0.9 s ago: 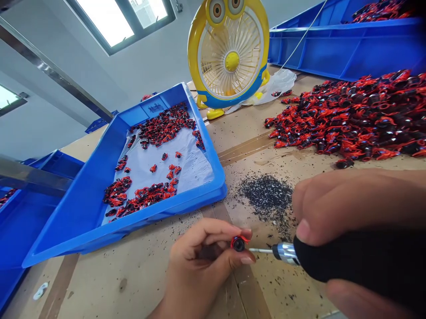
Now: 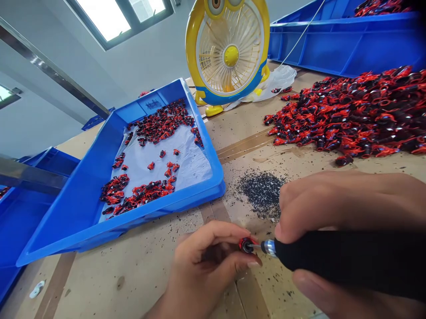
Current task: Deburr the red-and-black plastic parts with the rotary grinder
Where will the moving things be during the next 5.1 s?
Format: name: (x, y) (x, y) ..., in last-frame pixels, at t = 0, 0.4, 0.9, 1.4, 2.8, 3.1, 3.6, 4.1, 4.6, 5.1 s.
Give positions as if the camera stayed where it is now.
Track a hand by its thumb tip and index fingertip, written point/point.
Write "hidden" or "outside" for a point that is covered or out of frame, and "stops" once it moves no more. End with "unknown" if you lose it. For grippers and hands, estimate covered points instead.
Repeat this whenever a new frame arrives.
black rotary grinder: (346, 259) (346, 264) (341, 264) (338, 240) hidden hidden (390, 239) (374, 242) (359, 250) (357, 261)
left hand: (256, 257)/(256, 243) (259, 260)/(256, 248) (261, 258)/(259, 248) (248, 249)/(251, 243) (254, 253)/(249, 246) (255, 254)/(248, 247) (253, 253)/(248, 243) (247, 252)/(249, 245) stops
right hand: (295, 255)/(293, 249) (275, 255)/(290, 261) (273, 258)/(284, 259) (270, 243)/(272, 240) (297, 252)/(305, 235) (296, 249)/(305, 227) (289, 258)/(299, 239) (285, 264)/(290, 247) unknown

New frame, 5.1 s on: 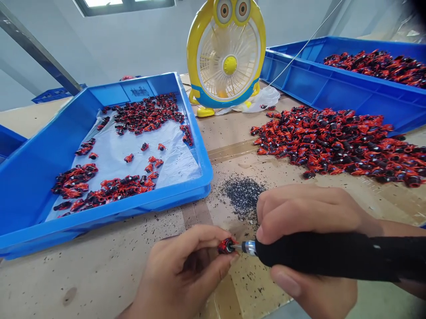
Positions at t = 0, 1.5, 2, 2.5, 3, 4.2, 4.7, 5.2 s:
black rotary grinder: (323, 253) (366, 232) (343, 203) (342, 214) (341, 220) (278, 180) (281, 197) (344, 216)
left hand: (226, 254)/(227, 245) (228, 251)/(237, 245) (242, 256)/(225, 247) (236, 250)/(232, 248) (232, 243)/(226, 244) (315, 74)/(301, 72) (202, 83)/(194, 74) unknown
right hand: (262, 270)/(265, 251) (304, 253)/(287, 235) (272, 225)/(273, 209) (275, 226)/(274, 215) (271, 234)/(275, 222) (233, 198)/(223, 179) (245, 225)/(253, 205) (276, 236)/(277, 234)

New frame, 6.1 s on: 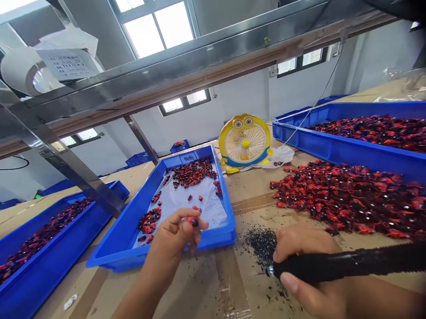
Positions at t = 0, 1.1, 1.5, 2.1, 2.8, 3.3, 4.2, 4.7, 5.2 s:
black rotary grinder: (323, 267) (312, 261) (313, 258) (309, 271) (311, 290) (312, 295) (310, 276) stops
red-and-black plastic part: (195, 222) (234, 252) (244, 264) (250, 273) (252, 276) (252, 277) stops
left hand: (191, 213)/(197, 213) (237, 252)/(237, 250) (253, 264)/(250, 263) (257, 284)/(254, 265) (265, 291)/(258, 272) unknown
right hand: (283, 265)/(281, 266) (281, 264)/(281, 264) (290, 266)/(286, 257) (285, 271)/(285, 265) (277, 286)/(277, 279) (278, 288)/(279, 282) (274, 278)/(273, 273) (271, 270)/(274, 271) (265, 279)/(271, 266)

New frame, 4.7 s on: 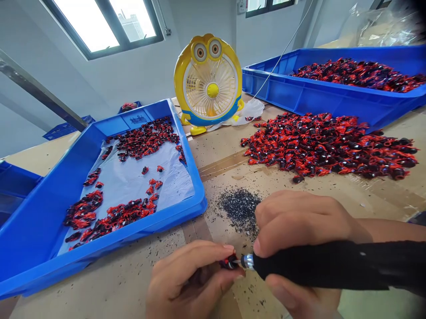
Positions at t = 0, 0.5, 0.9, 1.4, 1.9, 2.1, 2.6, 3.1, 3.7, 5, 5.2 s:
black rotary grinder: (326, 265) (316, 255) (322, 251) (341, 248) (324, 251) (324, 256) stops
left hand: (238, 267)/(233, 254) (240, 267)/(235, 255) (237, 266)/(239, 254) (231, 259)/(239, 250) (241, 262)/(239, 250) (245, 264)/(242, 251) (242, 264)/(240, 253) (240, 263)/(239, 254) (238, 261)/(236, 253) (240, 262)/(239, 256) (240, 260)/(242, 256)
right hand: (268, 281)/(262, 262) (250, 275)/(256, 253) (255, 283)/(263, 255) (270, 266)/(279, 251) (259, 267)/(263, 252) (257, 273)/(265, 259) (265, 271)/(268, 261) (285, 270)/(272, 263) (267, 274)/(267, 258) (260, 276)/(269, 261) (263, 269)/(270, 257)

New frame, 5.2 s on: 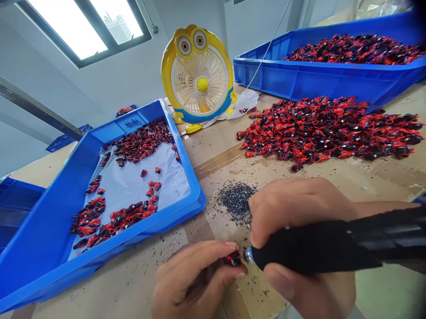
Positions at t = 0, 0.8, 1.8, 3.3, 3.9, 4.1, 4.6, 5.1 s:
black rotary grinder: (318, 246) (316, 247) (313, 239) (337, 233) (334, 239) (330, 237) (326, 239) (324, 240)
red-and-black plastic part: (233, 258) (225, 250) (225, 249) hidden (225, 251) stops
left hand: (238, 254)/(239, 251) (230, 248)/(227, 245) (226, 249)/(227, 242) unknown
right hand: (255, 264)/(262, 251) (253, 260)/(258, 252) (253, 253)/(254, 249) (269, 251)/(275, 242) (273, 252)/(273, 243) (265, 255)/(267, 244) (262, 257)/(266, 244) (264, 251)/(265, 241)

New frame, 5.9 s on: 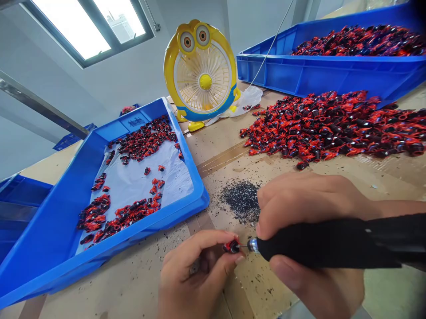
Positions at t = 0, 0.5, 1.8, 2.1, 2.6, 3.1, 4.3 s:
black rotary grinder: (326, 244) (322, 245) (314, 236) (310, 233) (312, 231) (314, 230) (334, 234)
left hand: (231, 246)/(235, 241) (232, 247)/(236, 241) (240, 247)/(237, 243) (234, 244)/(232, 241) (234, 242)/(231, 240) (232, 242)/(231, 241) (245, 247)/(230, 242)
right hand: (250, 268)/(262, 240) (255, 257)/(263, 250) (257, 248)/(260, 242) (258, 243)/(257, 240) (249, 241)/(250, 235) (254, 243)/(256, 239) unknown

